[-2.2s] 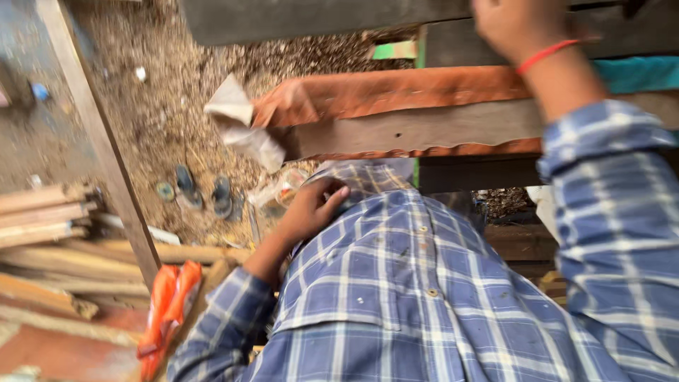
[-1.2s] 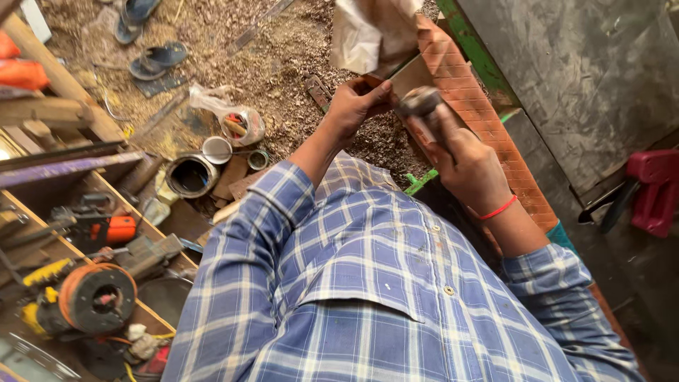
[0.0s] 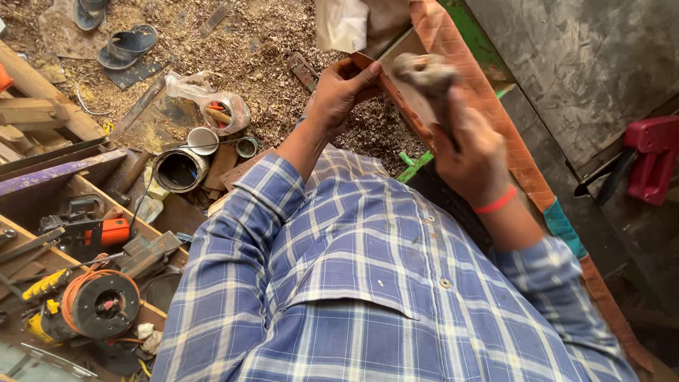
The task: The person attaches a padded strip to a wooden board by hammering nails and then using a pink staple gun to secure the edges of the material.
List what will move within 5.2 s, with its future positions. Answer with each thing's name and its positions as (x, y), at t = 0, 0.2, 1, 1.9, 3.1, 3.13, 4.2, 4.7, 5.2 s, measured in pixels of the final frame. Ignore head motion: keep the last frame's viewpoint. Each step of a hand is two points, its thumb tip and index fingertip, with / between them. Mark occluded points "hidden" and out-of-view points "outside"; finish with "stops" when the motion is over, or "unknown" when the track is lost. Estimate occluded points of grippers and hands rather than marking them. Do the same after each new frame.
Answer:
ball-peen hammer with wooden handle: (436, 93) (426, 91) (429, 98) (451, 118) (453, 123) (456, 124) (445, 138) (461, 128) (467, 130)
long wooden board with orange and teal quilted padding: (536, 228) (543, 229) (538, 235) (548, 258) (548, 235) (548, 238) (548, 222) (556, 220) (559, 219)
left hand: (374, 67)/(375, 66) (375, 65)/(378, 65) (373, 65)/(375, 66) (403, 65)/(403, 76) (412, 68)/(404, 78) (411, 68)/(404, 78) (411, 73)/(402, 78) (409, 70)/(401, 76) (405, 64)/(396, 61)
right hand: (433, 125)/(455, 81) (423, 125)/(437, 81) (426, 125)/(446, 80) (447, 141)/(468, 105) (446, 154)/(468, 116) (450, 154)/(475, 117) (444, 165)/(464, 133) (449, 158)/(477, 124) (453, 160)/(484, 129)

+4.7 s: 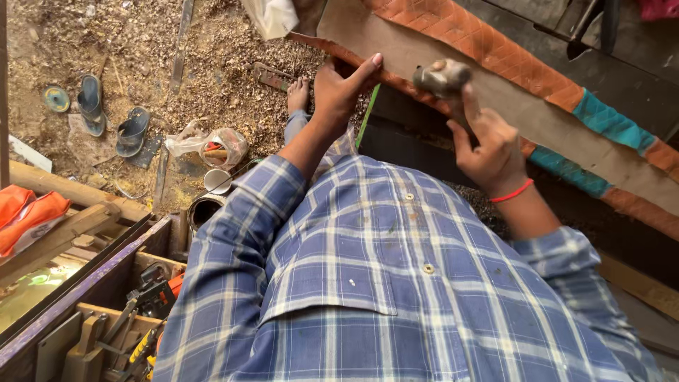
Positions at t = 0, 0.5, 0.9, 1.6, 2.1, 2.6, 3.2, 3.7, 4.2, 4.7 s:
ball-peen hammer with wooden handle: (451, 95) (456, 96) (494, 129) (493, 122) (525, 137) (499, 118) (535, 139) (532, 146) (563, 162) (555, 168)
long wooden board with orange and teal quilted padding: (594, 149) (598, 147) (597, 142) (605, 148) (612, 144) (608, 140) (616, 144) (626, 150) (631, 152) (642, 158)
left hand: (377, 61)/(374, 68) (371, 57)/(364, 55) (415, 76)/(359, 37) (421, 70)/(362, 45) (431, 88)/(415, 61) (454, 69)/(467, 27) (462, 67)/(466, 35) stops
right hand: (451, 128)/(464, 86) (455, 130)/(472, 89) (488, 152)/(514, 116) (485, 145)/(511, 108) (512, 161)/(548, 125) (490, 146)/(512, 112) (518, 163)/(562, 133) (522, 165)/(553, 138) (545, 181)/(582, 162) (537, 186)/(572, 166)

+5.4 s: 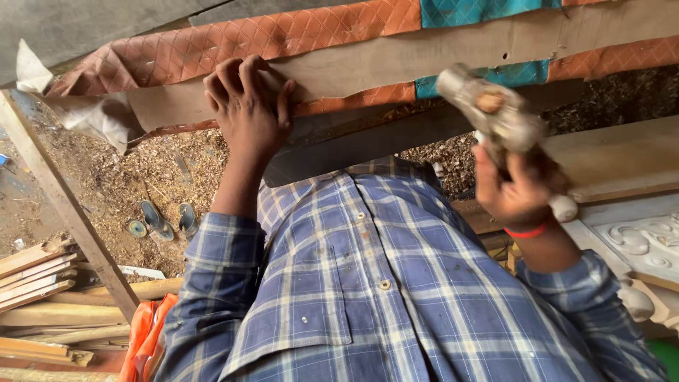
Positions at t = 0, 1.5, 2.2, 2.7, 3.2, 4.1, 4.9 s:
ball-peen hammer with wooden handle: (501, 132) (524, 77) (600, 140) (591, 128) (661, 127) (584, 97) (643, 98)
long wooden board with orange and teal quilted padding: (488, 45) (475, 42) (501, 39) (508, 43) (529, 41) (535, 39) (538, 22)
left hand: (289, 85)/(259, 62) (441, 50)/outside (441, 53)/outside (444, 59)/outside (448, 60)/outside (445, 58)/outside (447, 46)/outside
right hand: (477, 146)/(497, 122) (511, 111)/(545, 75) (561, 157)/(588, 142) (555, 141)/(590, 123) (629, 145)/outside (560, 125)/(603, 93) (597, 123)/(666, 99)

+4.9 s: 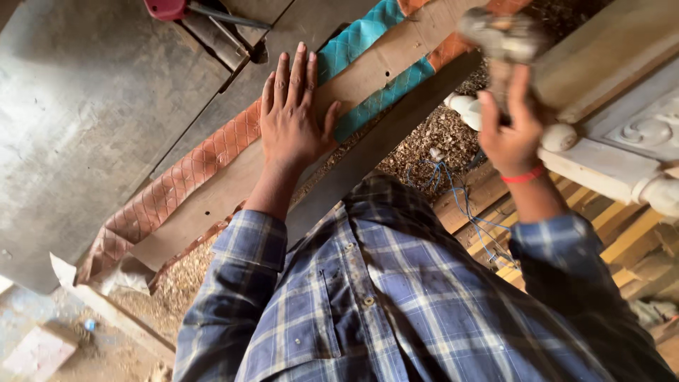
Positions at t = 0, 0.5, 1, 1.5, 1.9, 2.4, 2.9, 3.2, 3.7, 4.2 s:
ball-peen hammer with wooden handle: (501, 62) (468, 60) outside (552, 13) (534, 21) (520, 35) (620, 1) outside (553, 10) outside
long wooden board with orange and teal quilted padding: (371, 72) (377, 70) (374, 85) (380, 84) (378, 86) (378, 84) (379, 90) (373, 96) (367, 98) (370, 92)
left hand: (336, 104)/(307, 53) (343, 102)/(314, 52) (460, 58)/outside (471, 55)/outside (470, 53)/outside (475, 52)/outside (461, 72)/outside (452, 81)/outside stops
right hand: (483, 94)/(514, 57) (467, 85)/(492, 47) (583, 36)/outside (556, 47)/(575, 5) (539, 51)/(556, 8) (527, 61)/(539, 20) (602, 38)/outside (607, 34)/outside (550, 44)/outside (561, 33)/outside

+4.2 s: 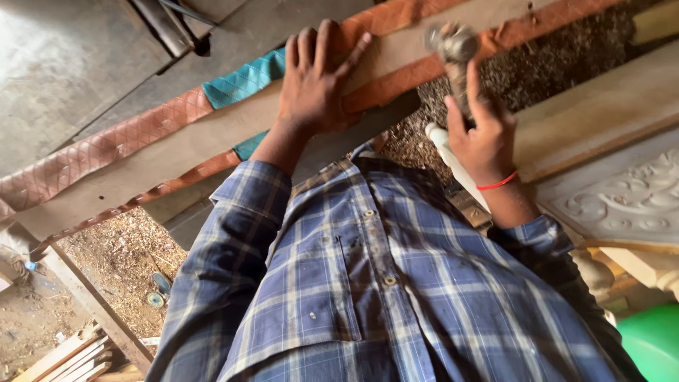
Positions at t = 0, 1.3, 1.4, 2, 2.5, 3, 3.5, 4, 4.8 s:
ball-peen hammer with wooden handle: (456, 66) (526, 92) (475, 86) (480, 59) (526, 51) (522, 51) (542, 46) (554, 58) (627, 57)
left hand: (360, 115)/(368, 33) (403, 108)/(408, 19) (404, 105)/(406, 17) (410, 100)/(400, 11) (394, 107)/(394, 18) (406, 106)/(401, 19) (399, 103)/(406, 16) (393, 104)/(407, 17) (385, 102)/(402, 18)
right hand: (450, 100)/(473, 63) (496, 124)/(542, 91) (462, 112)/(493, 73) (471, 92)/(499, 56) (512, 89)/(553, 54) (509, 88)/(545, 48) (525, 85)/(567, 46) (528, 91)/(572, 56) (581, 91)/(651, 52)

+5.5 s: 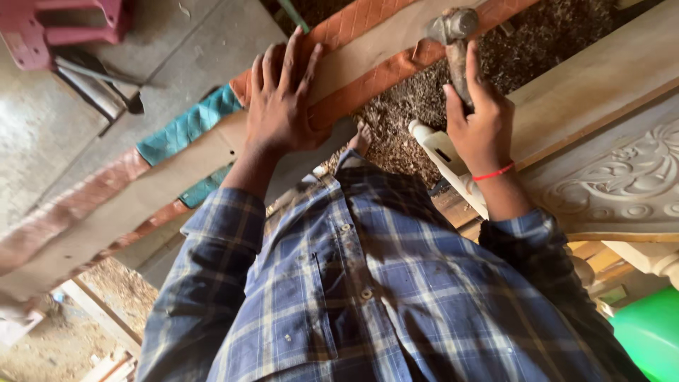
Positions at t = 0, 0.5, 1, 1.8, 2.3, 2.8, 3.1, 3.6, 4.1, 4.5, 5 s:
ball-peen hammer with wooden handle: (457, 51) (473, 54) (485, 46) (493, 31) (525, 29) (524, 26) (599, 11) (555, 14) (581, 8) (625, 8) outside
right hand: (447, 86)/(475, 41) (460, 83)/(491, 42) (474, 73)/(507, 29) (485, 67)/(510, 16) (508, 59)/(552, 13) (507, 54)/(553, 8) (561, 46)/(623, 9) (535, 43)/outside (560, 36)/outside (593, 33)/outside (583, 23)/outside

